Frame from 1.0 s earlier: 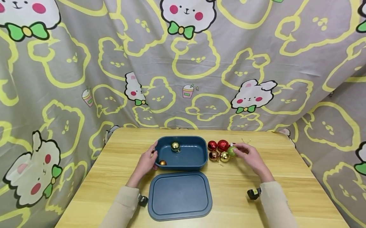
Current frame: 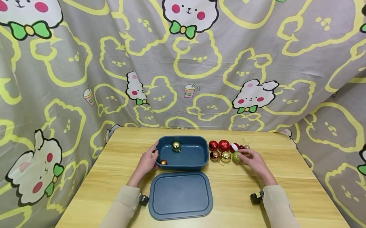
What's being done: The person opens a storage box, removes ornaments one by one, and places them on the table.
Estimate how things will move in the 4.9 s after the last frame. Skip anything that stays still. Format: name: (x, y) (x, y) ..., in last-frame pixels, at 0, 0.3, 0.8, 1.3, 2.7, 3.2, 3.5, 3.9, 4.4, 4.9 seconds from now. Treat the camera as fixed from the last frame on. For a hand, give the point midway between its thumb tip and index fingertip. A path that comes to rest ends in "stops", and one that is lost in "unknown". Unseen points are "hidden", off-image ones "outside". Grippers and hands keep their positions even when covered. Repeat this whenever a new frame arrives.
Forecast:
right hand: (239, 153) (237, 154) (237, 154) (237, 153) (200, 142) (179, 145) (176, 146) (174, 147) stops

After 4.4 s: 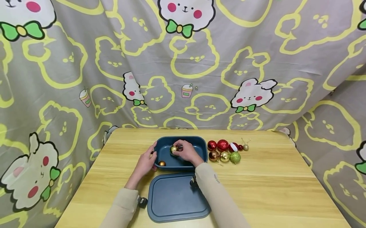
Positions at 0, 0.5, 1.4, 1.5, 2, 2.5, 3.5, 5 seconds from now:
shiny gold ball ornament: (174, 149) (174, 150) (175, 144) (175, 144) (178, 144) (184, 143) (208, 145) (245, 149)
right hand: (173, 151) (173, 150) (174, 145) (175, 145) (178, 144) (183, 143) (209, 145) (248, 149)

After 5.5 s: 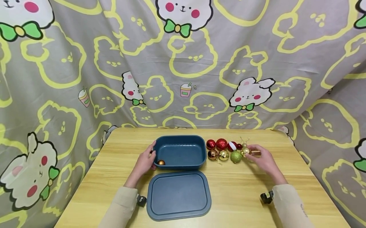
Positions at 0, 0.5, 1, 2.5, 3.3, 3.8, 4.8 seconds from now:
right hand: (248, 151) (247, 153) (247, 153) (234, 140) (192, 141) (171, 149) (156, 162)

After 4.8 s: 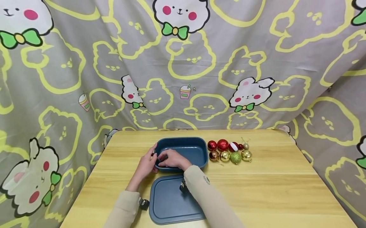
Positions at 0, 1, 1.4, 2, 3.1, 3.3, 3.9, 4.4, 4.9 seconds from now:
small orange ball ornament: hidden (161, 160) (161, 159) (162, 158) (176, 150) (180, 148) (193, 146) (208, 146) (220, 146)
right hand: (157, 164) (158, 161) (158, 159) (159, 157) (175, 149) (178, 147) (192, 144) (207, 145) (221, 144)

